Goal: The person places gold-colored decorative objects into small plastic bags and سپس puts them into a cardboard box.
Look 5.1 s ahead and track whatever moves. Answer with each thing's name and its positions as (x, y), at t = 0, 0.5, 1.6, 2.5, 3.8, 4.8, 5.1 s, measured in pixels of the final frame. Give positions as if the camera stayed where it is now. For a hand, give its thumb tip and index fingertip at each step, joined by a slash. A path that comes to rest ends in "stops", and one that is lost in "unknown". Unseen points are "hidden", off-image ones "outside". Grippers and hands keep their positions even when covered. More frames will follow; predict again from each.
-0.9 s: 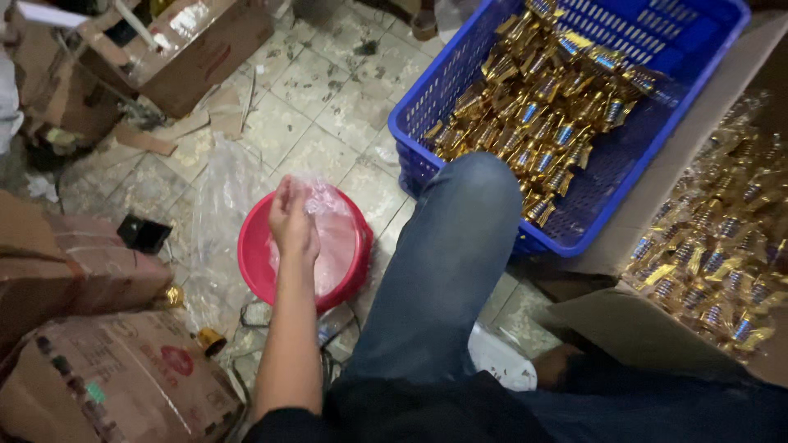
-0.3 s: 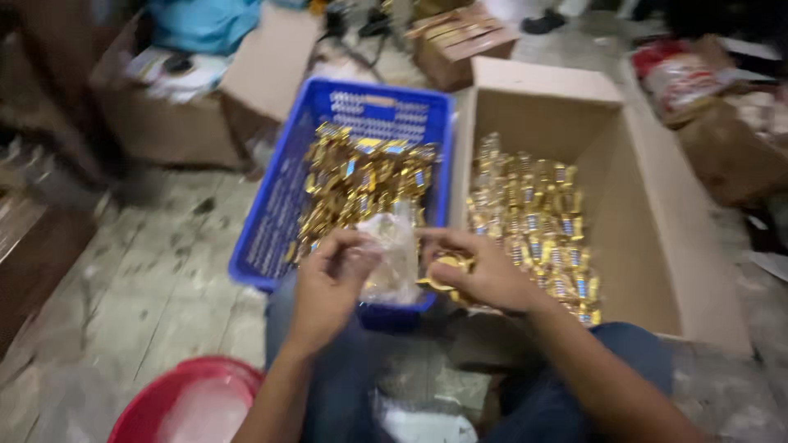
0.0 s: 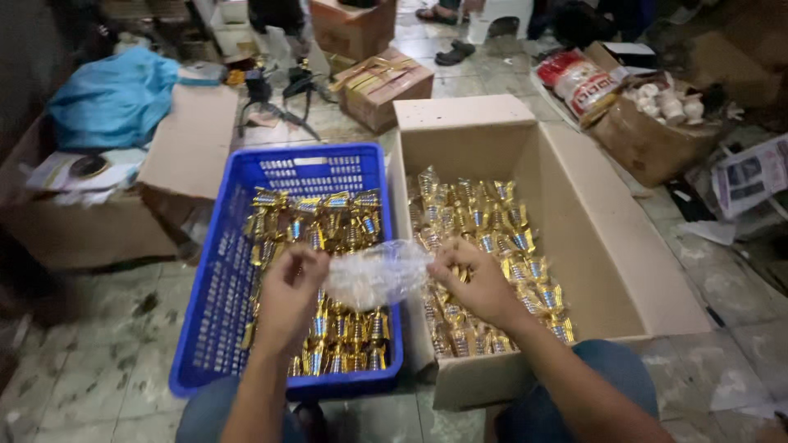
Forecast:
small clear plastic bag: (377, 273) (401, 288) (384, 269) (403, 296) (390, 271) (392, 265) (388, 275)
gold decorative ornament: (459, 273) (456, 272) (444, 310) hidden (399, 293) (386, 301) (389, 290)
left hand: (329, 259)/(322, 267) (378, 298)/(382, 286) (348, 299)/(355, 247) (382, 332)/(401, 278) (389, 317)/(333, 245) (350, 269)/(362, 272) (352, 282)/(356, 267)
right hand: (429, 267)/(439, 280) (433, 272)/(432, 266) (427, 344)/(409, 273) (410, 314)/(393, 293) (430, 289)/(438, 283) (424, 285)/(435, 289) (430, 294)/(436, 290)

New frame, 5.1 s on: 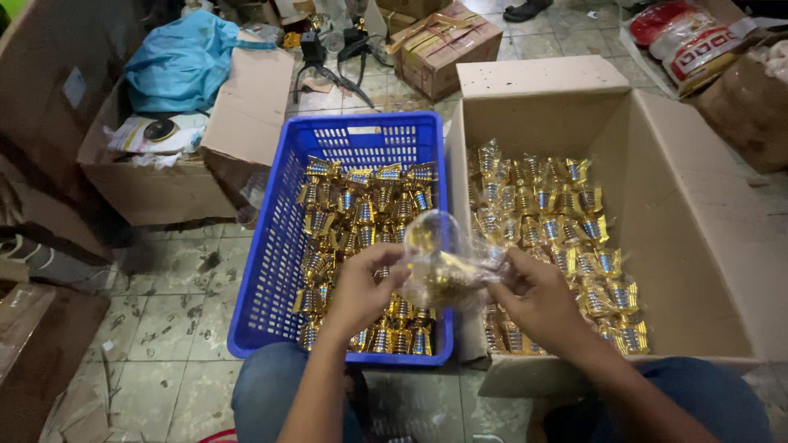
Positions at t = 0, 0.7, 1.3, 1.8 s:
small clear plastic bag: (446, 262) (443, 271) (436, 273) (452, 289)
gold decorative ornament: (446, 278) (438, 283) (436, 282) (453, 293)
left hand: (407, 268)/(412, 251) (402, 257)/(417, 246) (372, 251)/(393, 255) (417, 262)/(428, 278)
right hand: (490, 286)/(498, 283) (470, 294)/(487, 254) (477, 247)/(453, 245) (479, 246)/(466, 257)

